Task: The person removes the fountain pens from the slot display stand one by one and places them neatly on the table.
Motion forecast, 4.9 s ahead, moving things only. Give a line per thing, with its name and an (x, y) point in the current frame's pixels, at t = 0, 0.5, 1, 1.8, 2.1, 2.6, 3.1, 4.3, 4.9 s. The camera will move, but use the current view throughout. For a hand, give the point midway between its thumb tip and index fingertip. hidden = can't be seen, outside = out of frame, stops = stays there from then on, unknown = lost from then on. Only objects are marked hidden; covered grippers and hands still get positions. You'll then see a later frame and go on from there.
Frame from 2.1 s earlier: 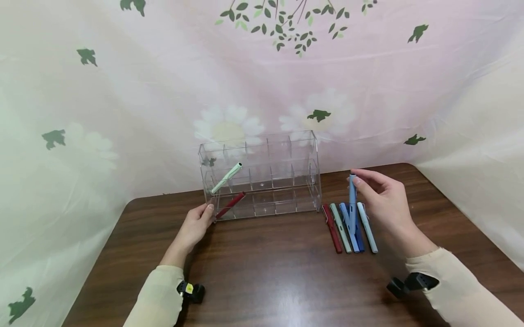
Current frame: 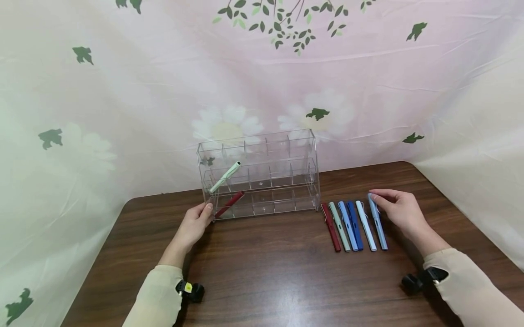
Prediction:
right hand: (377, 194) (377, 198) (375, 199) (377, 190) (370, 187) (353, 184) (332, 184) (286, 186) (267, 188)

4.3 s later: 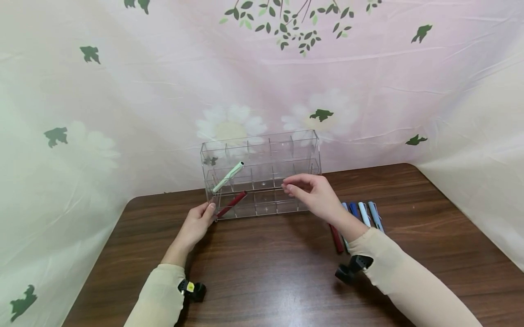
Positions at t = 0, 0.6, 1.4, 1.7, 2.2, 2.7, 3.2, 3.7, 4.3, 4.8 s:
dark red fountain pen: (232, 203) (232, 203) (232, 203) (232, 203) (231, 204) (234, 202) (240, 194) (252, 189) (266, 186) (277, 190)
right hand: (289, 187) (270, 188) (252, 191) (249, 193) (245, 196) (246, 192) (255, 183) (268, 177) (283, 173) (293, 175)

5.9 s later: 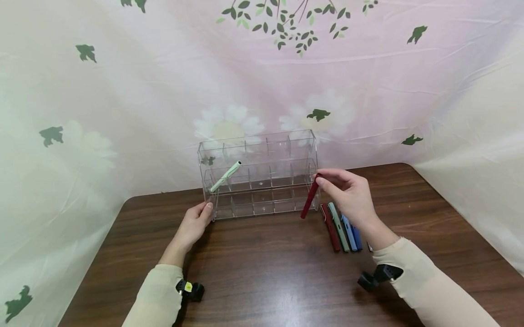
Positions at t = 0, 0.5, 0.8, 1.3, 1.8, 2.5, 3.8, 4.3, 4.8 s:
dark red fountain pen: (310, 196) (321, 199) (331, 200) (350, 206) (369, 210) (386, 215) (388, 226) stops
right hand: (323, 177) (333, 179) (342, 179) (356, 180) (373, 181) (387, 184) (383, 200) (383, 202) (387, 198)

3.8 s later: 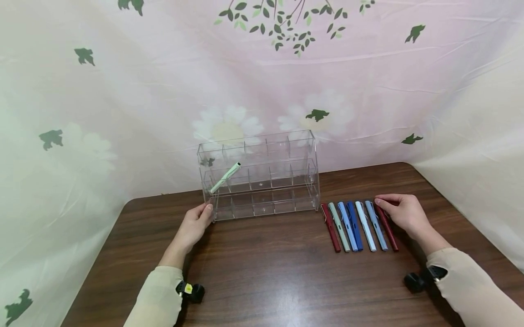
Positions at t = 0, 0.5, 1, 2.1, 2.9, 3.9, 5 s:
dark red fountain pen: (387, 226) (385, 226) (385, 227) (374, 227) stops
right hand: (383, 200) (383, 201) (387, 198) (358, 186) (328, 184) (289, 178) (257, 167)

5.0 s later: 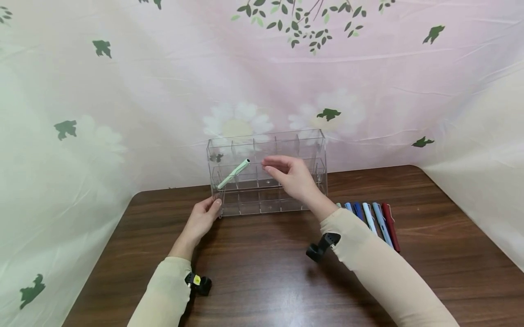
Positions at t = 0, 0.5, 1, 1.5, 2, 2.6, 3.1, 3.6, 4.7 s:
pale mint green fountain pen: (233, 174) (233, 174) (233, 174) (233, 174) (234, 172) (238, 168) (242, 163) (246, 159) (265, 167)
right hand: (267, 165) (257, 160) (247, 160) (247, 161) (245, 162) (251, 156) (254, 152) (259, 146) (274, 149)

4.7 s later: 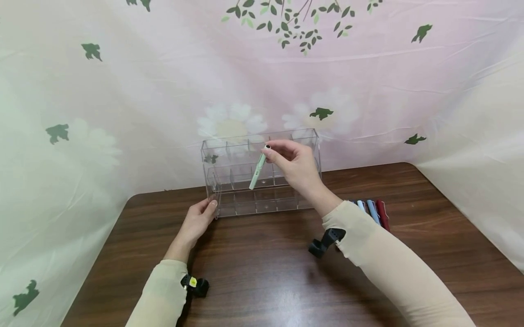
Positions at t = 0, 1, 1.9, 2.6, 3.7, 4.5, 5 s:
pale mint green fountain pen: (259, 167) (296, 186) (318, 199) (332, 203) (357, 208) (373, 211) (383, 214)
right hand: (267, 149) (301, 165) (324, 176) (336, 177) (358, 178) (374, 181) (383, 184)

